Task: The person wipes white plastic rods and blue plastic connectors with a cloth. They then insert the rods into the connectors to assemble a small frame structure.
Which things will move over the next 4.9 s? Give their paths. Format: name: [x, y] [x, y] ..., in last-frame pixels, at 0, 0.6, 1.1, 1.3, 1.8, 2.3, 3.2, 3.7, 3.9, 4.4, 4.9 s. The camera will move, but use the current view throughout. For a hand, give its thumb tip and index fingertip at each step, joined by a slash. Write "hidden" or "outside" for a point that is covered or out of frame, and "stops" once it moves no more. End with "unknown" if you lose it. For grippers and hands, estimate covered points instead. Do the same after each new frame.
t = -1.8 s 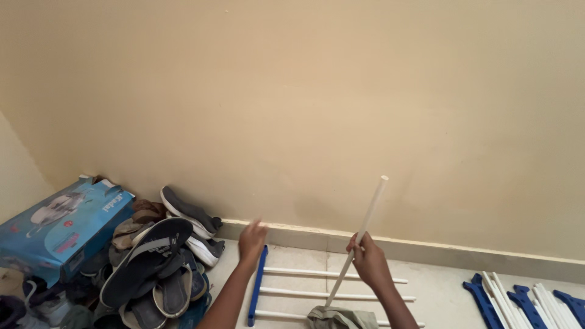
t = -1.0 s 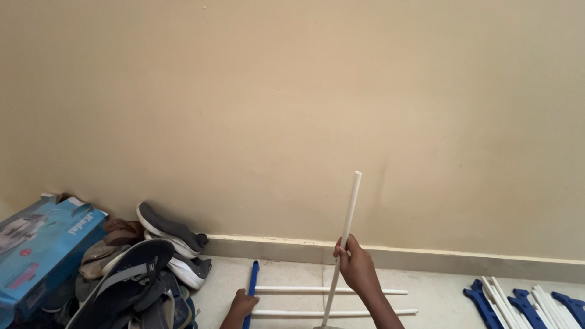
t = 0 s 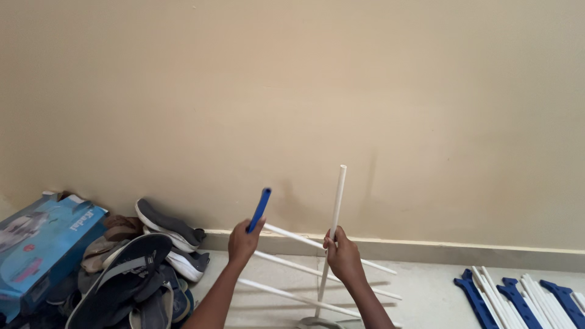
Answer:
blue connector with white rods attached: [253, 224] [279, 162] [273, 151] [263, 156] [263, 181] [260, 183] [258, 187] [261, 190] [266, 189] [266, 181] [272, 185]
white plastic rod: [330, 242] [324, 251] [313, 253] [320, 251] [320, 252] [319, 252] [322, 255] [321, 257] [323, 258] [322, 256] [330, 265]
left hand: [265, 218]/[255, 237] [311, 155]/[303, 139] [307, 153]/[311, 131] [301, 158]/[304, 135] [300, 179]/[311, 160] [299, 178]/[308, 162] [296, 182]/[305, 164] [299, 185]/[309, 167] [305, 188]/[313, 164] [299, 178]/[329, 162] [312, 189]/[333, 164]
right hand: [328, 238]/[328, 238] [323, 248]/[323, 248] [311, 246]/[313, 246] [317, 242]/[318, 244] [317, 242]/[318, 245] [315, 242]/[316, 245] [318, 245]/[319, 246] [317, 245]/[318, 246] [318, 244]/[322, 245] [318, 246]/[322, 246] [330, 198]/[346, 157]

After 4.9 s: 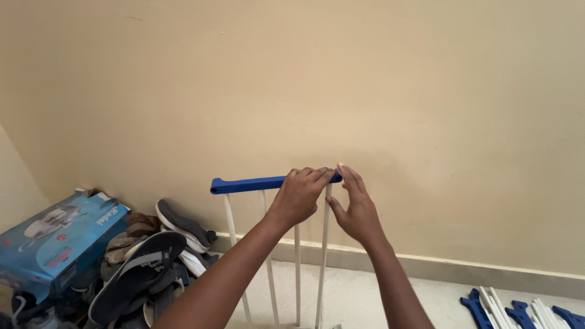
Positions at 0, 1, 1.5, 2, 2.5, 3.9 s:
blue connector with white rods attached: [277, 183] [294, 174] [295, 176] [285, 179] [285, 178] [283, 188]
left hand: [312, 191]/[331, 170] [307, 194]/[319, 172] [305, 194]/[318, 172] [299, 205]/[307, 176] [301, 204]/[307, 175] [268, 201]/[245, 174]
right hand: [327, 199]/[341, 165] [335, 196]/[345, 175] [330, 201]/[344, 177] [324, 202]/[334, 180] [326, 201]/[335, 179] [324, 207]/[334, 186]

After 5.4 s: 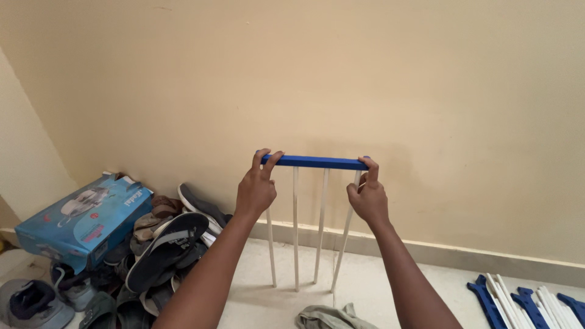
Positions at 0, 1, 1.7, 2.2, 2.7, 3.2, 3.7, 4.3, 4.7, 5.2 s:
blue connector with white rods attached: [314, 162] [319, 169] [318, 167] [320, 168] [318, 169] [314, 170] [327, 169] [325, 167] [318, 162] [308, 163]
left hand: [269, 182]/[280, 153] [303, 200]/[283, 157] [304, 198]/[282, 157] [300, 199]/[282, 156] [299, 200]/[279, 154] [298, 200]/[278, 154] [309, 200]/[290, 157] [310, 197]/[287, 155] [309, 194]/[286, 151] [315, 171]/[314, 158]
right hand: [353, 185]/[365, 158] [348, 194]/[375, 179] [331, 230]/[330, 228] [333, 215]/[331, 211] [327, 217]/[326, 215] [325, 222]/[326, 217] [344, 212]/[343, 203] [375, 195]/[398, 179] [347, 183]/[359, 157] [340, 187]/[354, 161]

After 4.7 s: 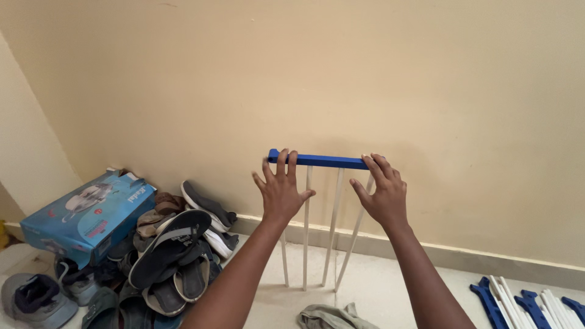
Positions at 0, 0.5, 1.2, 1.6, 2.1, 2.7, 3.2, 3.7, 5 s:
blue connector with white rods attached: [324, 161] [313, 161] [320, 148] [307, 138] [302, 136] [302, 138] [300, 139] [303, 138] [289, 151]
white plastic rod: [355, 235] [347, 231] [380, 208] [372, 204] [373, 190] [379, 199] [387, 202] [407, 213] [372, 207]
left hand: [314, 193]/[292, 150] [320, 169]/[320, 157] [329, 152]/[337, 139] [316, 140]/[322, 124] [312, 139]/[317, 122] [311, 141]/[315, 123] [309, 142]/[313, 124] [311, 141]/[313, 122] [300, 154]/[296, 140]
right hand: [352, 182]/[364, 156] [345, 186]/[359, 160] [337, 151]/[330, 156] [334, 145]/[319, 145] [326, 144]/[316, 140] [324, 146]/[317, 140] [327, 144]/[312, 142] [324, 140]/[312, 145] [306, 187]/[308, 176]

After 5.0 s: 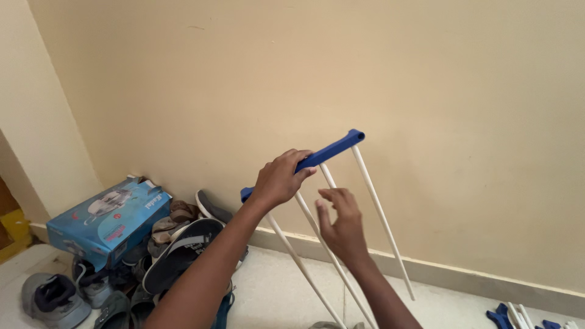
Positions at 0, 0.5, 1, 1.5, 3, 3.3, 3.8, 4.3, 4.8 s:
blue connector with white rods attached: [303, 165] [314, 184] [309, 192] [303, 179] [312, 181] [306, 181] stops
white plastic rod: [384, 224] [379, 248] [375, 242] [370, 214] [408, 241] [395, 241] [373, 220] [384, 231] [386, 228]
left hand: [314, 169]/[311, 155] [322, 182]/[322, 178] [316, 184]/[316, 191] [309, 174]/[313, 177] [315, 176]/[322, 169] [309, 177]/[314, 172] stops
right hand: [319, 200]/[321, 190] [299, 199]/[297, 204] [297, 203]/[298, 218] [307, 207]/[304, 222] [305, 195]/[304, 213] [298, 201]/[295, 202] [262, 231]/[269, 234] [261, 231]/[264, 234] [270, 230]/[267, 225]

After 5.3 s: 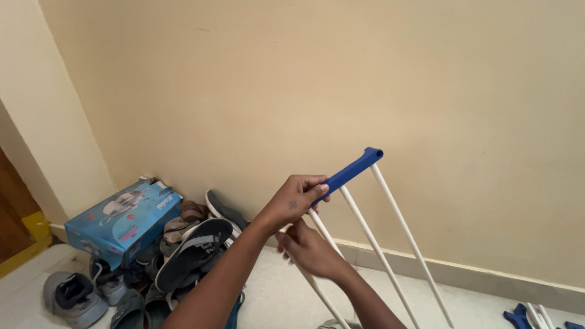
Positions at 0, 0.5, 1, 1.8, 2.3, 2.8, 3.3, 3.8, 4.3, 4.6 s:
blue connector with white rods attached: [324, 189] [318, 191] [314, 194] [318, 192] [323, 200] [312, 186] [278, 218] [276, 257] [271, 272] [273, 272]
white plastic rod: [412, 245] [404, 245] [398, 244] [401, 244] [416, 252] [410, 237] [373, 214] [344, 249] [340, 258] [341, 258]
left hand: [327, 187]/[332, 179] [320, 189]/[326, 180] [315, 192]/[321, 183] [317, 195]/[323, 178] [320, 208]/[315, 211] [309, 192]/[313, 174] [282, 209]/[283, 198] [278, 244]/[281, 245] [286, 278]/[271, 255] [290, 290]/[277, 261]
right hand: [281, 235]/[282, 232] [364, 171]/[365, 175] [355, 175]/[358, 171] [360, 168]/[363, 181] [348, 184]/[376, 200] [351, 188]/[364, 173] [342, 286]/[351, 259] [343, 314]/[345, 302] [337, 313]/[334, 306] [334, 311]/[331, 304]

